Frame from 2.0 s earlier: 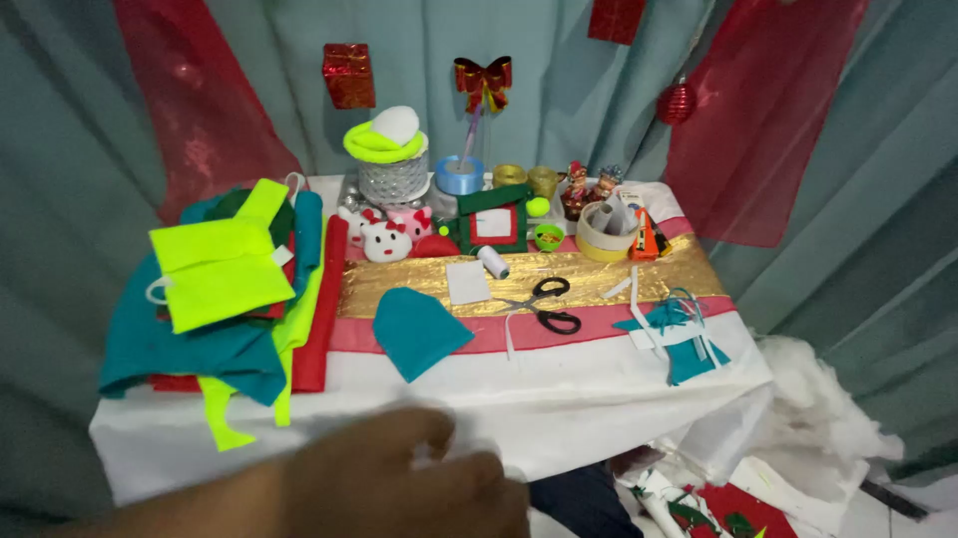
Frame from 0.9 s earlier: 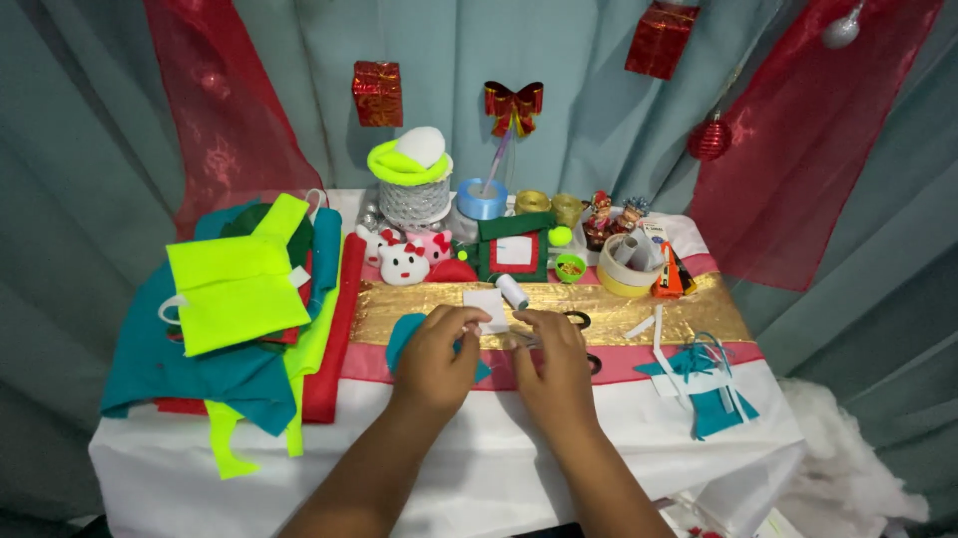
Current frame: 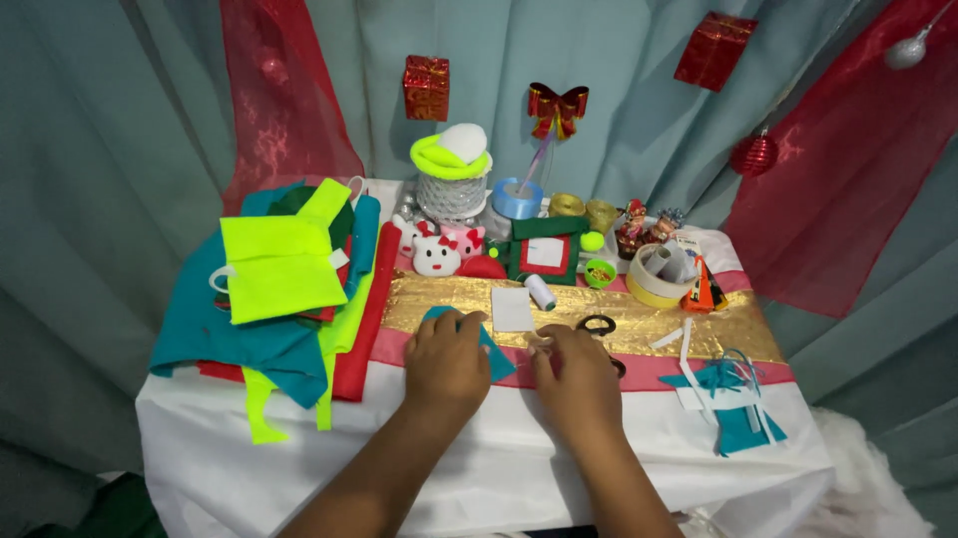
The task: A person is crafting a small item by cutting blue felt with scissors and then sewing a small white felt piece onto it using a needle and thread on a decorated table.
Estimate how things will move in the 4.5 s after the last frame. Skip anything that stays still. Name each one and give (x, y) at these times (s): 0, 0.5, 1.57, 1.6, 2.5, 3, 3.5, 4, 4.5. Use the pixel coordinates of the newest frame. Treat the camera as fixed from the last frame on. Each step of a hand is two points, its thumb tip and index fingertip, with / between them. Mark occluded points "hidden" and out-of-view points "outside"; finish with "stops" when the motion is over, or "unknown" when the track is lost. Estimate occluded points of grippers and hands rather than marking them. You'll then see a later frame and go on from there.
teal felt pouch with rounded flap: (467, 344) (483, 351) (537, 323) (549, 313) (489, 317) (501, 332) (488, 332) (482, 336) (469, 330)
sewing needle with thread: hidden hidden hidden hidden hidden hidden hidden (603, 269) (519, 359)
left hand: (480, 348)/(481, 318) (494, 356)/(479, 316) (503, 330)/(504, 298) (502, 329)/(498, 293) (483, 333)/(491, 312) (481, 351)/(505, 306) (478, 350)/(493, 308) (496, 344)/(512, 324) (518, 353)/(523, 366)
right hand: (536, 352)/(540, 335) (542, 345)/(543, 336) (574, 342)/(602, 316) (586, 338)/(616, 315) (625, 339)/(631, 328) (585, 305)/(578, 301) (592, 304)/(591, 292) (612, 273)/(609, 266) (515, 399)/(509, 385)

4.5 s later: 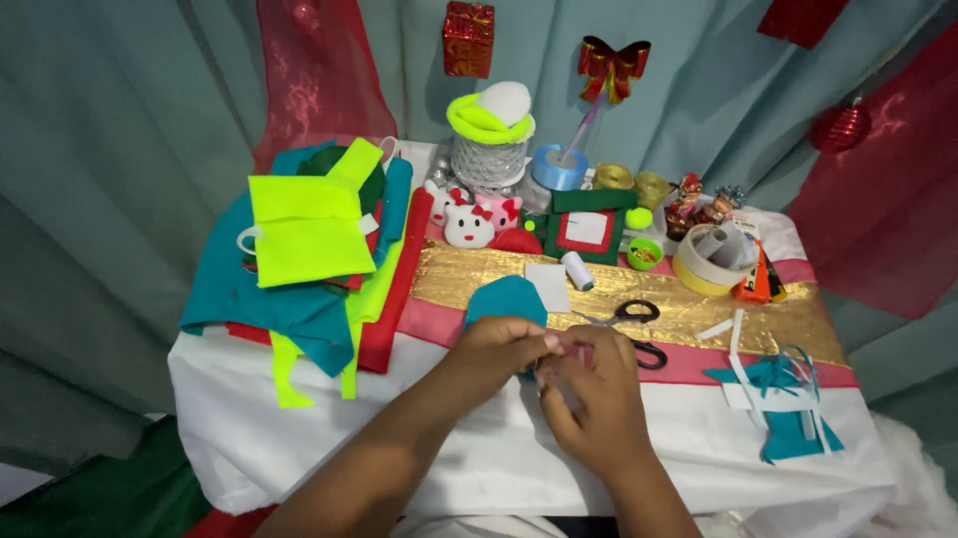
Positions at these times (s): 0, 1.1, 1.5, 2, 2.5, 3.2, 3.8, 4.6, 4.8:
black-handled scissors: (618, 324) (617, 331) (620, 340) (635, 326) (660, 319) (765, 468) (639, 361) (616, 353) (606, 360)
sewing needle with thread: (557, 344) (538, 335) (529, 336) hidden hidden hidden hidden hidden hidden
left hand: (556, 336)/(560, 350) (540, 327)/(518, 356) (536, 339)/(552, 338) (530, 324)/(540, 337) (520, 319)/(535, 333) (528, 322)/(542, 338) (561, 322)/(572, 344) (566, 323)/(573, 343) (561, 320)/(549, 347)
right hand: (550, 385)/(545, 371) (643, 356)/(622, 315) (632, 364)/(634, 330) (642, 350)/(662, 308) (643, 345)/(679, 294) (773, 503)/(762, 416) (620, 387)/(643, 339) (598, 370)/(616, 325) (589, 381)/(612, 337)

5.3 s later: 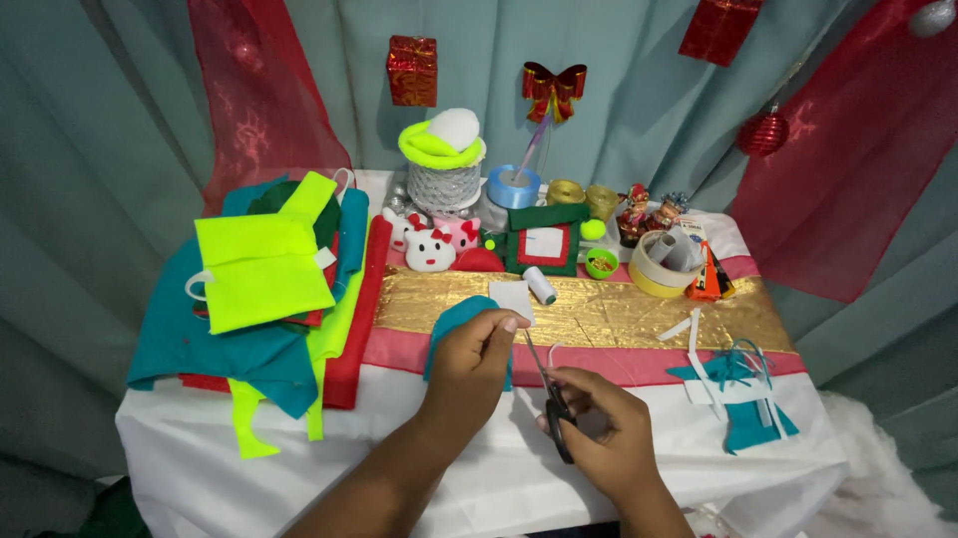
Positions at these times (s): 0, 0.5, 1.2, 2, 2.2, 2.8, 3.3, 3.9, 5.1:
teal felt pouch with rounded flap: (463, 320) (463, 320) (463, 320) (463, 320) (463, 320) (463, 320) (463, 320) (463, 320) (510, 323)
black-handled scissors: (548, 389) (566, 393) (570, 390) (559, 394) (559, 391) (556, 387) (628, 329) stops
left hand: (510, 321)/(528, 328) (515, 333)/(526, 354) (518, 334)/(528, 358) (518, 328)/(531, 346) (519, 328)/(528, 347) (515, 326)/(527, 345) (488, 314)/(507, 328) (483, 316)/(499, 333) (486, 335)/(481, 264)
right hand: (544, 418)/(553, 375) (567, 416)/(562, 374) (573, 419)/(566, 377) (569, 398)/(556, 368) (568, 397)/(555, 367) (569, 398)/(554, 365) (627, 354)/(631, 324) (637, 348)/(637, 319) (642, 318)/(638, 316)

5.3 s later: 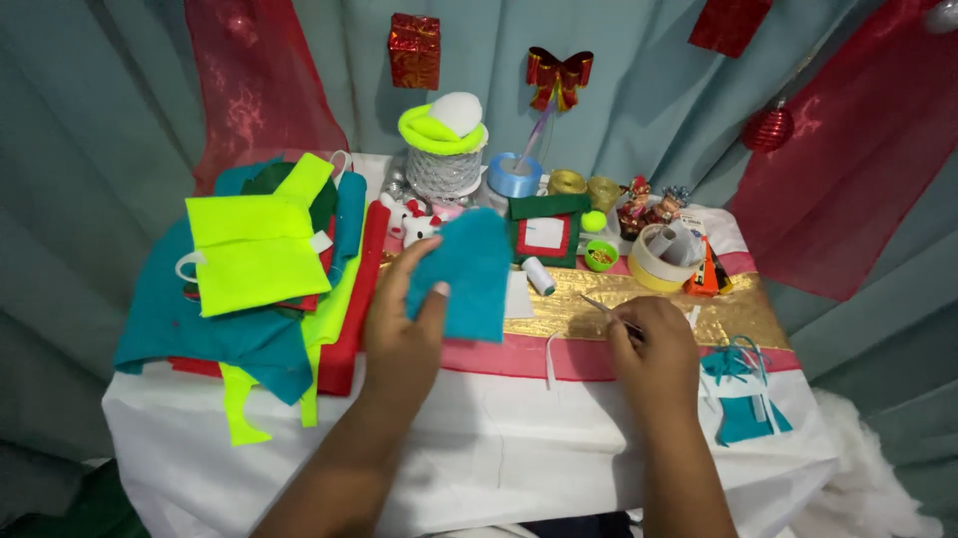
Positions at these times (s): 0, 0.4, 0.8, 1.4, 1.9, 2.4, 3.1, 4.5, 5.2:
teal felt pouch with rounded flap: (465, 276) (426, 246) (411, 248) (489, 283) (498, 285) (508, 300) (507, 301) (502, 300) (501, 306)
white felt rectangle: (518, 296) (503, 292) (504, 286) (562, 315) (512, 315) (531, 325) (517, 331) stops
sewing needle with thread: hidden hidden hidden hidden hidden (571, 305) (548, 313) (555, 317) (564, 318)
left hand: (443, 298)/(446, 246) (422, 294)/(416, 240) (409, 284)/(397, 233) (506, 324)/(508, 279) (499, 317)/(504, 279) (490, 302)/(510, 282) (498, 324)/(503, 276) (512, 329)/(472, 251) (508, 324)/(490, 260)
right hand: (613, 316)/(618, 314) (515, 321)/(511, 309) (520, 301)/(526, 294) (594, 315)/(595, 314) (608, 320)/(607, 321) (571, 328)/(571, 325) (554, 333)/(556, 330) (557, 338)/(560, 334) (559, 340)/(561, 336)

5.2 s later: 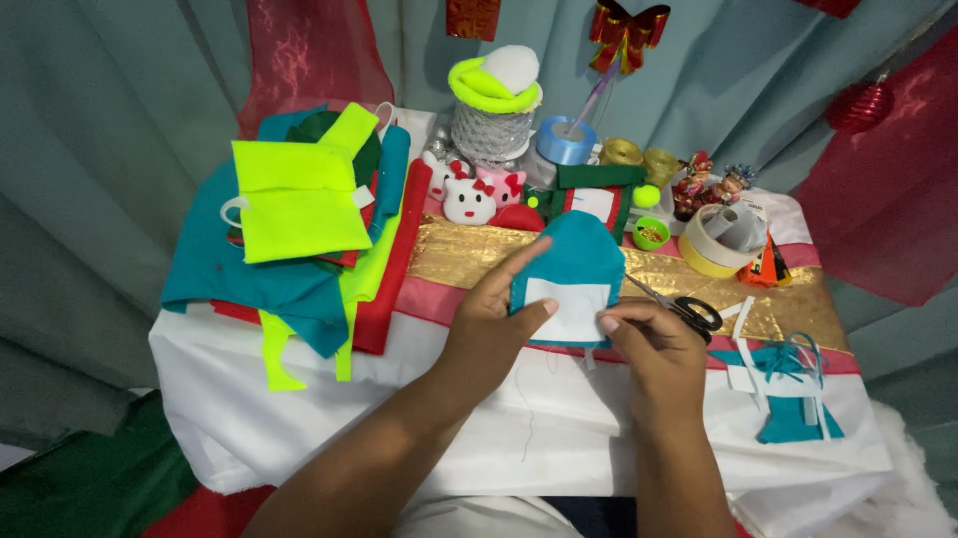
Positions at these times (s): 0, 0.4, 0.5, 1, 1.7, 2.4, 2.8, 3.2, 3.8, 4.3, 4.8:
teal felt pouch with rounded flap: (569, 278) (578, 283) (578, 284) (574, 285) (560, 284) (562, 275) (582, 294) (574, 300) (580, 304) (553, 306) (542, 299)
white felt rectangle: (567, 311) (576, 310) (576, 310) (572, 310) (561, 317) (565, 310) (585, 334) (589, 337) (592, 325) (563, 318) (557, 311)
sewing needle with thread: (613, 299) (618, 300) (618, 300) (614, 301) (596, 313) (591, 319) (607, 321) (598, 327) (607, 316) stops
left hand: (557, 299)/(542, 230) (549, 286)/(553, 266) (547, 288)/(552, 272) (540, 286)/(544, 276) (565, 315)/(577, 302) (576, 320)/(585, 272) (583, 330)/(577, 279) (577, 333)/(566, 319) (581, 324)/(567, 319) (571, 302)/(563, 302) (560, 297)/(557, 296)
right hand: (605, 321)/(608, 317) (615, 316)/(620, 313) (614, 316)/(620, 314) (613, 319)/(619, 316) (598, 334)/(602, 329) (596, 330)/(599, 324) (617, 336)/(617, 337) (611, 338)/(611, 341) (614, 332)/(616, 330) (617, 320)/(618, 322) (626, 321)/(627, 327)

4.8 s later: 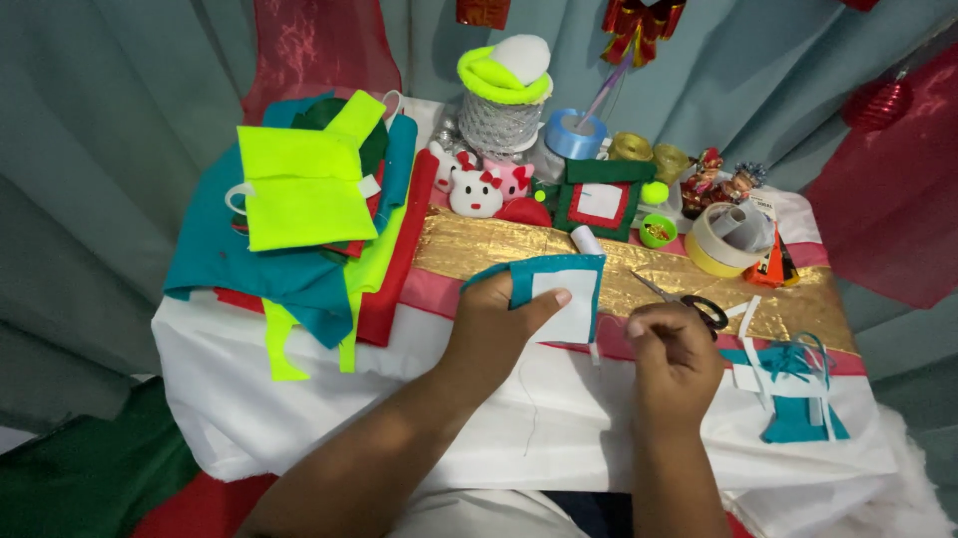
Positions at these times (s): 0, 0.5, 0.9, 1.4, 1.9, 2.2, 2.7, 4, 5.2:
white felt rectangle: (566, 306) (577, 315) (574, 314) (573, 315) (573, 312) (572, 311) (572, 314) (582, 320) (579, 329)
left hand: (569, 293)/(566, 291) (575, 301)/(535, 340) (573, 299)/(555, 333) (569, 297)/(536, 334) (567, 297)/(530, 337) (566, 296)/(531, 337) (564, 305)/(541, 343) (585, 310)/(559, 342) (588, 303)/(572, 333)
right hand: (636, 318)/(637, 324) (614, 322)/(614, 335) (615, 321)/(617, 314) (625, 310)/(617, 303) (629, 311)/(619, 303) (629, 310)/(619, 303) (625, 312)/(615, 301) (614, 317)/(611, 300) (637, 310)/(625, 306)

